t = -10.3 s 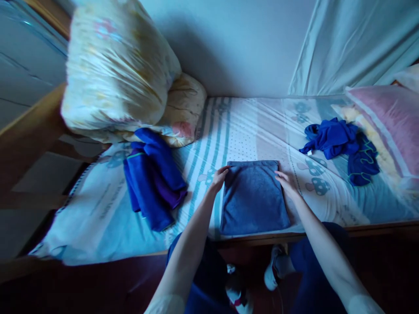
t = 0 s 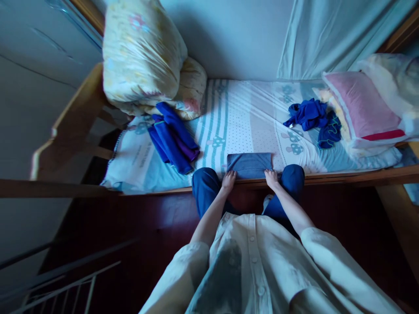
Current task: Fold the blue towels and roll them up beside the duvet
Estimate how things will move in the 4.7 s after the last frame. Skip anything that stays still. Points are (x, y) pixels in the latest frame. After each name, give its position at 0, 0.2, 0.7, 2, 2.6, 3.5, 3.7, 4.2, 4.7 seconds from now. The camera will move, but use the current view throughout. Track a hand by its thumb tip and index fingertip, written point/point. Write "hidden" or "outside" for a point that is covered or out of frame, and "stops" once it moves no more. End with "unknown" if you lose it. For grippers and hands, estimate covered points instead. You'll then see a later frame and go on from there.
left hand: (232, 178)/(237, 171) (232, 181)/(237, 173) (228, 174)/(229, 167) (237, 173)/(238, 163) (232, 175)/(238, 170) (229, 166)/(229, 165) (230, 166)/(229, 166) (239, 170)/(238, 175) (233, 155)/(230, 158)
right hand: (267, 173)/(263, 172) (268, 176)/(264, 175) (270, 170)/(270, 167) (262, 172)/(260, 163) (266, 172)/(262, 169) (267, 166)/(270, 166) stops

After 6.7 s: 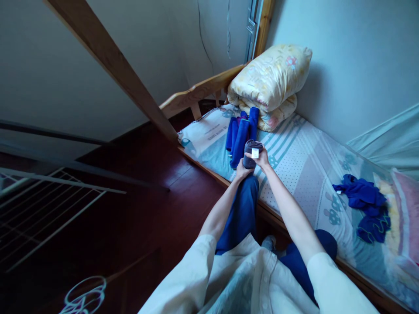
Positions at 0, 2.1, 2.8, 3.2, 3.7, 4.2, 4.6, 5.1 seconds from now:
blue towel with green trim: (373, 228) (372, 229) (341, 249) (352, 263) (334, 284) outside outside (350, 251)
left hand: (253, 168)/(246, 157) (268, 210)/(277, 205) (280, 219)/(283, 214) (329, 278)/(338, 280) outside (308, 241)/(308, 241) (298, 206)/(296, 202) (313, 177)/(306, 172)
right hand: (244, 151)/(253, 141) (356, 229)/(355, 227) (314, 277)/(309, 279) (337, 298)/(325, 294) outside outside unknown

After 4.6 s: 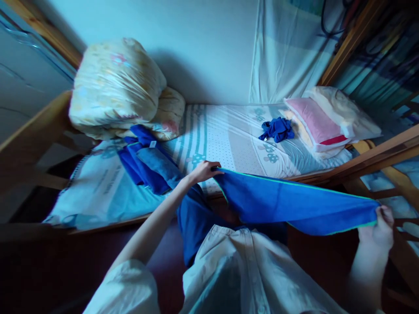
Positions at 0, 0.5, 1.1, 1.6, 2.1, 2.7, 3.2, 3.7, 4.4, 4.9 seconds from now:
blue towel with green trim: (295, 203) (265, 169) (252, 176) (251, 167) (240, 144) (239, 160) (240, 164) (235, 160) stops
left hand: (220, 171)/(220, 171) (189, 145)/(191, 144) (175, 159)/(178, 161) (194, 140)/(192, 143) (180, 150)/(188, 149) (198, 180)/(202, 182) (201, 186)/(202, 189) (217, 176)/(217, 172) (219, 182)/(217, 174) (219, 182)/(217, 174)

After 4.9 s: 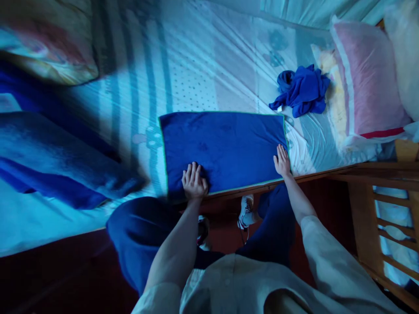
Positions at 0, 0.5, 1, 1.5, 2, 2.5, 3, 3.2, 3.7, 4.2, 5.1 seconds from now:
blue towel with green trim: (226, 152) (226, 152) (226, 152) (226, 152) (241, 149) (242, 150) (228, 155) stops
left hand: (204, 178)/(200, 164) (204, 176)/(202, 163) (204, 175)/(202, 163) (210, 165)/(216, 154) (156, 124)/(151, 122) (177, 115)/(168, 103) (182, 122)/(172, 111) (214, 157)/(212, 144) (214, 164)/(215, 151) stops
right hand: (275, 156)/(276, 146) (248, 157)/(252, 146) (235, 162)/(237, 150) (235, 162)/(237, 150) (235, 163)/(237, 151) (235, 163)/(237, 151) (235, 163)/(237, 151) (235, 163)/(237, 151) (234, 162)/(236, 151) (276, 140)/(281, 134) (266, 126)/(271, 117)

